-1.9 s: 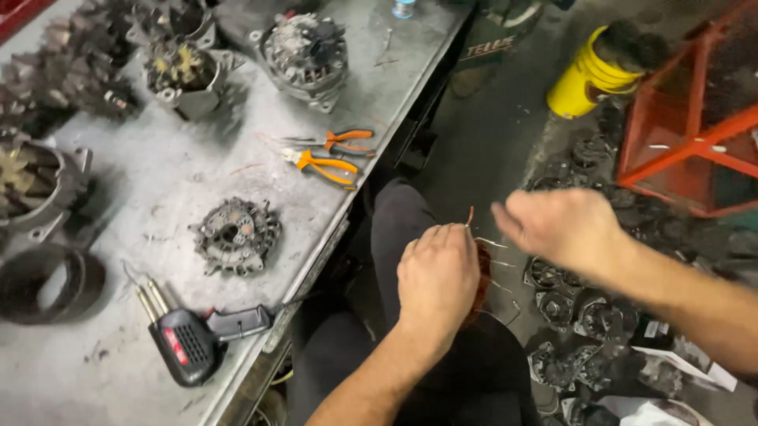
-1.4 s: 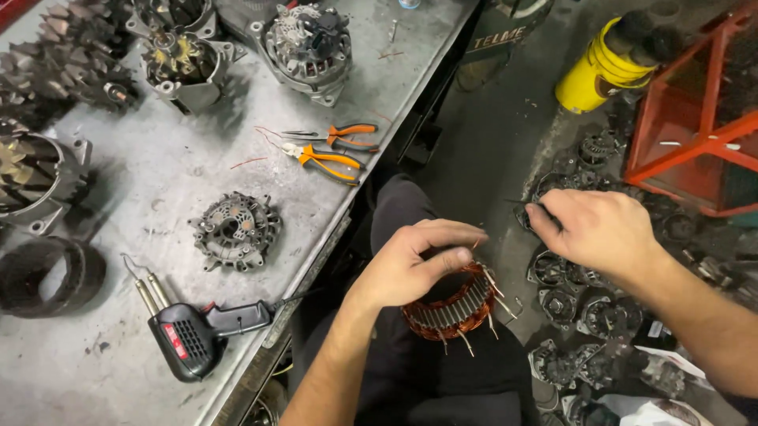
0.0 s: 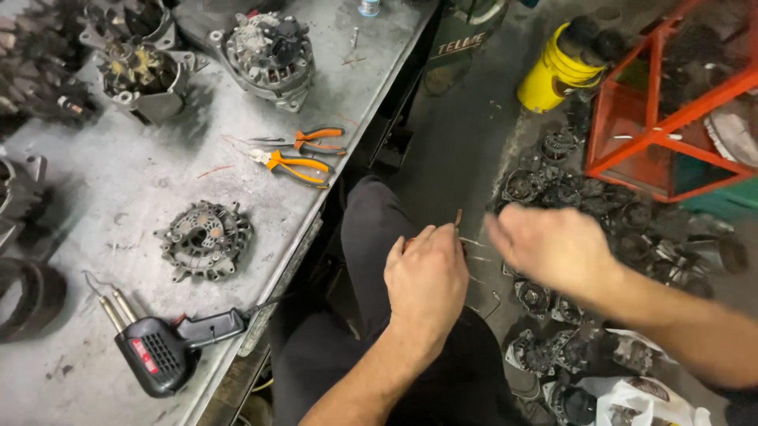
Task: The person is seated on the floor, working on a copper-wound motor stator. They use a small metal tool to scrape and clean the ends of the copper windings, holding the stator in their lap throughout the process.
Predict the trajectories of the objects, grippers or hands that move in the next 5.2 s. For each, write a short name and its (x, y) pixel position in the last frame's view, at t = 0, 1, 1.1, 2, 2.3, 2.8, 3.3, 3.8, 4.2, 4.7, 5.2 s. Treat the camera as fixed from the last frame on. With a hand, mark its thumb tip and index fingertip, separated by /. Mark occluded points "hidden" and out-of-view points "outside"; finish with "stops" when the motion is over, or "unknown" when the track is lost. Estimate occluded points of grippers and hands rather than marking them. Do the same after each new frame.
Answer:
copper-wound stator ring: hidden (422, 252) (424, 249) (418, 251) (417, 248) (417, 245) (419, 246) (421, 248) (424, 255) (412, 269) (404, 279)
small metal scraper blade: (494, 209) (499, 213) (499, 213) (495, 215) (503, 209) hidden hidden hidden (489, 208) (459, 227) (437, 241)
left hand: (454, 240)/(451, 227) (464, 253)/(460, 236) (467, 254)/(460, 234) (461, 245)/(457, 234) (461, 241)/(457, 234) (461, 237)/(456, 228) (457, 242)/(452, 232) (459, 251)/(458, 244) (466, 256)/(464, 253) (461, 249)/(460, 251) (390, 224)/(402, 210)
right hand: (492, 224)/(527, 234) (502, 227)/(531, 235) (514, 220)/(541, 232) (499, 226)/(532, 238) (501, 223)/(534, 234) (491, 214)/(529, 225) (492, 217)/(529, 227) (501, 231)/(529, 238) (499, 217)/(523, 222) (500, 225)/(526, 236) (450, 257)/(444, 245)

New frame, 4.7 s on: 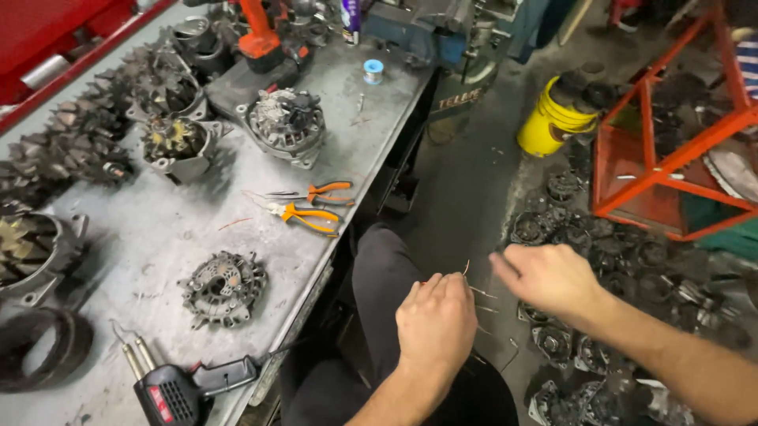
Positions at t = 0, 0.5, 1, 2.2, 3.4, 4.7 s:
copper-wound stator ring: (417, 308) (411, 319) (410, 326) (403, 333) (415, 335) (398, 325)
small metal scraper blade: (462, 266) (443, 280) (459, 293) (404, 237) (418, 238) (448, 281)
left hand: (459, 286)/(458, 288) (394, 265)/(405, 252) (390, 267)/(389, 258) (396, 280)/(399, 277) (403, 280)/(405, 289) (384, 287)/(386, 277)
right hand: (499, 263)/(525, 272) (457, 296)/(451, 285) (460, 315)/(450, 309) (415, 242)/(439, 239) (432, 239)/(458, 242) (431, 329)/(451, 307)

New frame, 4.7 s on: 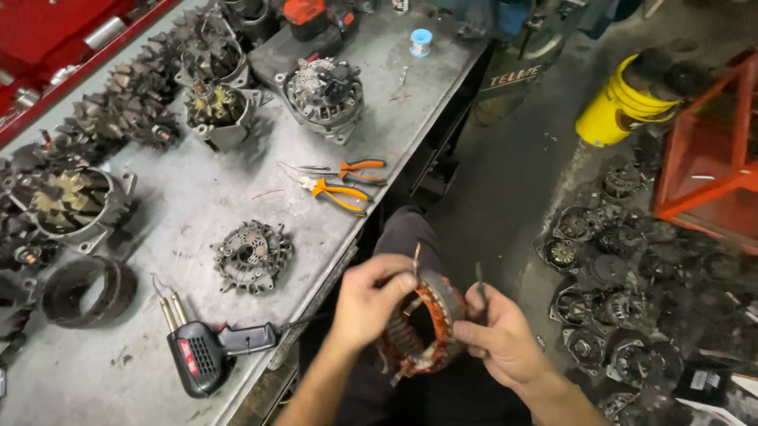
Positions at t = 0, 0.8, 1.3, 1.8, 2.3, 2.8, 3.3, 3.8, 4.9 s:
copper-wound stator ring: (422, 323) (453, 283) (447, 289) (445, 300) (423, 292) (414, 279) (427, 289) (432, 292) (408, 267)
small metal scraper blade: (480, 284) (485, 247) (488, 220) (460, 239) (481, 238) (501, 236) (520, 235) hidden (487, 238)
left hand: (411, 284)/(414, 273) (455, 239)/(443, 247) (440, 259)/(437, 248) (448, 259)/(449, 256) (456, 258)/(456, 254) (464, 258)/(458, 250) (477, 282)/(473, 253) (481, 282)/(482, 260) (459, 258)/(459, 231)
right hand: (456, 331)/(479, 311) (407, 333)/(429, 341) (452, 246)/(464, 240) (467, 242)/(468, 243) (484, 234)/(509, 242) (509, 228)/(531, 245) (532, 239)/(559, 252) (525, 247)/(557, 257) (489, 244)/(501, 249)

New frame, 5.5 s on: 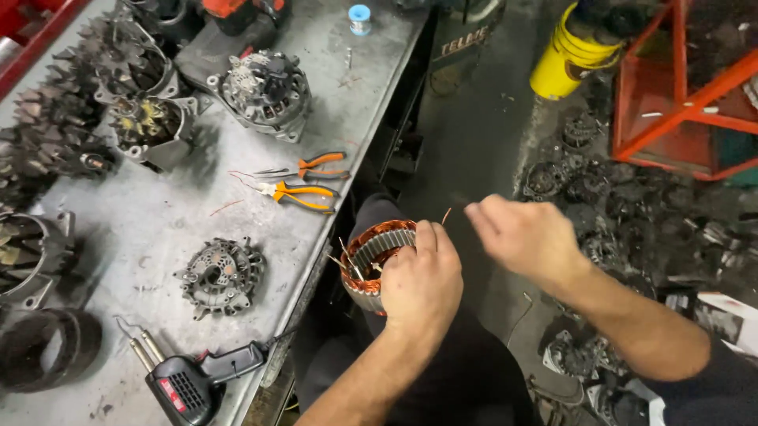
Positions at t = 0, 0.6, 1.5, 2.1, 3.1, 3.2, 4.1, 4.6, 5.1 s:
copper-wound stator ring: (384, 264) (390, 262) (392, 267) (394, 266) (393, 263) (394, 266) (399, 256) stops
small metal scraper blade: (463, 222) (464, 223) (481, 211) (480, 237) (474, 229) (488, 212) (481, 206) (495, 198) hidden
left hand: (435, 249)/(431, 223) (443, 252)/(434, 225) (450, 256)/(440, 233) (450, 257)/(439, 232) (449, 243)/(445, 231) (451, 243)/(448, 234) (459, 236)/(457, 213) (455, 246)/(446, 220) (453, 245)/(446, 222)
right hand: (476, 214)/(500, 227) (476, 231)/(499, 249) (492, 219)/(505, 237) (482, 246)/(496, 257) (472, 241)/(496, 262) (490, 220)/(513, 240) (457, 222)/(459, 208) (504, 206)/(485, 211) (482, 233)/(491, 238)

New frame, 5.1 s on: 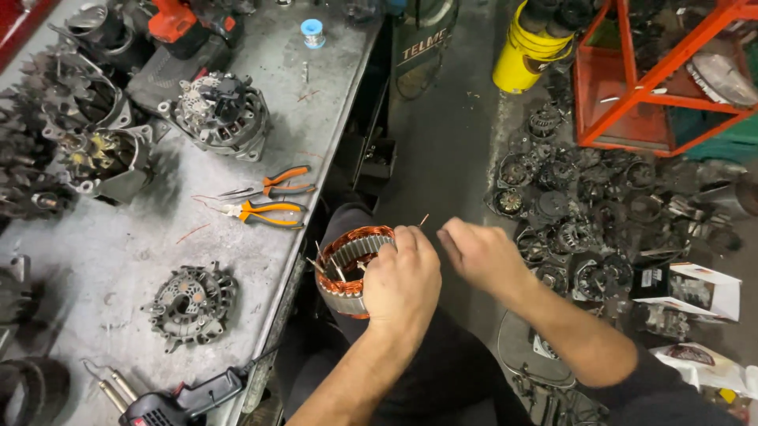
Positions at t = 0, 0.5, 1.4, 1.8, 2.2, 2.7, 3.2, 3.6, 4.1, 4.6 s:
copper-wound stator ring: (359, 270) (359, 274) (365, 280) (365, 278) (361, 274) (359, 273) (359, 272) (346, 254) (392, 287) (376, 290)
small metal scraper blade: hidden hidden hidden (454, 224) (429, 239) (436, 223) (437, 216) (460, 230) (439, 259) (416, 270)
left hand: (412, 250)/(404, 229) (410, 254)/(406, 230) (421, 263)/(409, 245) (417, 267)/(412, 248) (413, 265)/(407, 242) (409, 259)/(408, 241) (412, 256)/(407, 242) (396, 243)/(393, 250) (392, 254)/(411, 229) (358, 254)/(353, 234)
right hand: (442, 236)/(451, 240) (433, 235)/(453, 247) (449, 256)/(471, 269) (466, 231)/(481, 250) (440, 251)/(455, 260) (442, 234)/(471, 245) (444, 227)/(470, 242) (429, 249)/(454, 246) (405, 290)/(439, 268) (393, 303)/(403, 258)

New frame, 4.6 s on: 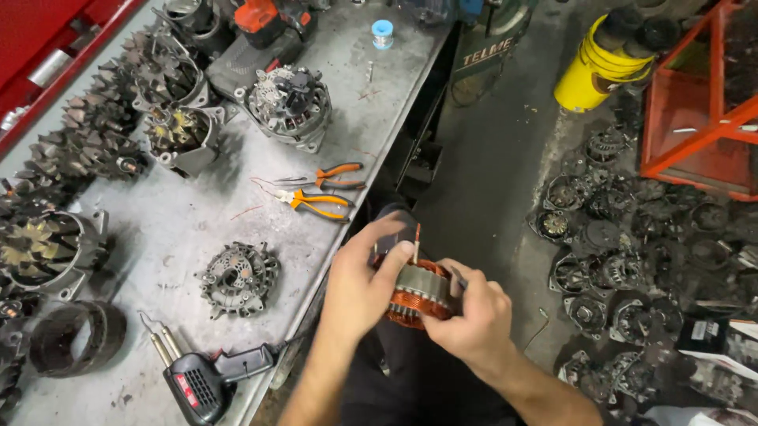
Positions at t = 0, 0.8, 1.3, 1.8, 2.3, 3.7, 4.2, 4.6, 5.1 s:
copper-wound stator ring: (416, 292) (389, 320) (390, 313) (384, 296) (378, 302) (383, 299) (391, 299) (396, 296) (401, 298)
small metal scraper blade: (458, 278) (382, 256) (386, 255) hidden hidden hidden hidden (446, 271) (449, 274)
left hand: (405, 254)/(402, 232) (373, 269)/(383, 272) (373, 263)/(381, 266) (412, 258)/(414, 256) (422, 260)/(424, 259) (430, 279)/(428, 269) (429, 280)/(429, 274) (436, 280)/(436, 272) (440, 281)/(440, 273)
right hand: (428, 307)/(447, 264) (388, 261)/(398, 255) (395, 256)/(423, 264) (443, 258)/(469, 257) (461, 247)/(488, 251) (459, 261)/(480, 268) (461, 262)/(485, 271) (460, 278)/(481, 286) (463, 277)/(485, 285)

